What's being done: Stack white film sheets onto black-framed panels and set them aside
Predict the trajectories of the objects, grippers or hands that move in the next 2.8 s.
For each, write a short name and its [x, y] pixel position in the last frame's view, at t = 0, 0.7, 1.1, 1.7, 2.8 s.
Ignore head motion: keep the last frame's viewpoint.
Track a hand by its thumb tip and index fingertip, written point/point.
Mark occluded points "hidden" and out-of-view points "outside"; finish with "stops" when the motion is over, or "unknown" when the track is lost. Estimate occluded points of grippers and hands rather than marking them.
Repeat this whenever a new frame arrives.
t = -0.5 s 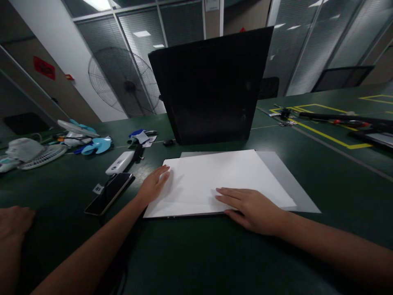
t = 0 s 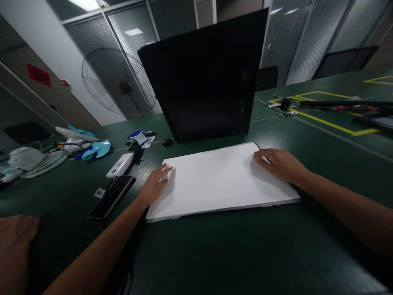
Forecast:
black-framed panel: [215, 180] [215, 180] [215, 180] [216, 177] [219, 172]
translucent white film sheet: [215, 179] [214, 178] [214, 178] [215, 175] [219, 170]
left hand: [167, 179]/[172, 168] [170, 176]/[170, 169] [170, 176]/[171, 169] [158, 174]/[165, 168] [165, 175]/[169, 164]
right hand: [255, 158]/[252, 156] [245, 187]/[235, 176] [239, 215]/[223, 194] [246, 215]/[244, 211] [246, 193]/[240, 191]

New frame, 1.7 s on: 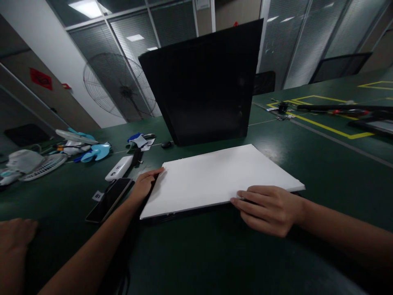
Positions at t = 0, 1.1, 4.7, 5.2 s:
left hand: [157, 177]/[164, 171] [163, 178]/[168, 168] [164, 175]/[167, 172] [150, 165]/[161, 167]
right hand: [243, 218]/[242, 215] [243, 196]/[238, 194] unknown

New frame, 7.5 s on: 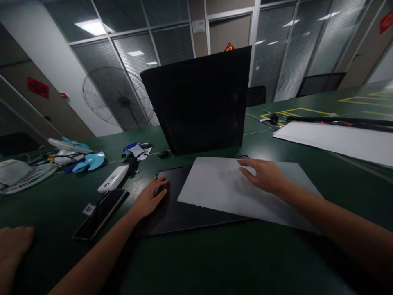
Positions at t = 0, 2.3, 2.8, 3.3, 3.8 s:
glossy grey film sheet: [246, 190] [205, 196] stops
translucent white film sheet: [338, 141] [338, 141] [338, 141] [347, 146] [346, 148]
right hand: [242, 172]/[238, 166] [270, 143]/[269, 142] [302, 139]/[315, 134] [300, 144]/[307, 140] [298, 146]/[303, 143]

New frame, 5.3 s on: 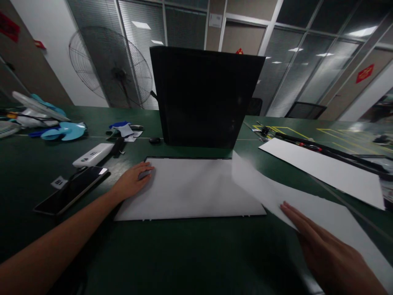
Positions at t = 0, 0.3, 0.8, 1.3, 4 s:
translucent white film sheet: hidden [237, 197] [200, 187] [196, 187] [183, 187]
left hand: [151, 175]/[154, 168] [148, 170]/[152, 167] [146, 168]/[150, 165] [145, 168]/[150, 165] [150, 173]/[152, 166]

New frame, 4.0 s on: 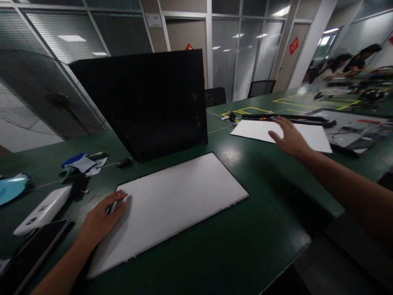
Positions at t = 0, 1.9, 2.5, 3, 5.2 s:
translucent white film sheet: hidden [270, 142] [270, 142] [270, 142] [282, 137]
opaque white sheet: [279, 134] [292, 179] [205, 195] [180, 198] [169, 203]
right hand: [275, 136]/[278, 129] [329, 226]/[307, 200] [245, 224]/[225, 212] [219, 221]/[200, 210] [264, 139]/[271, 135]

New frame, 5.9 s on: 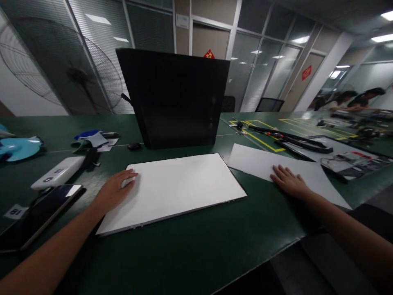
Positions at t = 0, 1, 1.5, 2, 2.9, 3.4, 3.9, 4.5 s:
translucent white film sheet: [282, 170] [297, 200] [280, 193] [259, 184] [171, 190] [174, 185] stops
left hand: [134, 180]/[137, 175] [134, 181]/[137, 175] [133, 181]/[137, 175] [134, 181]/[138, 175] [129, 173]/[133, 170] [131, 181]/[134, 171] stops
right hand: [272, 175]/[274, 167] [302, 254]/[298, 221] unknown

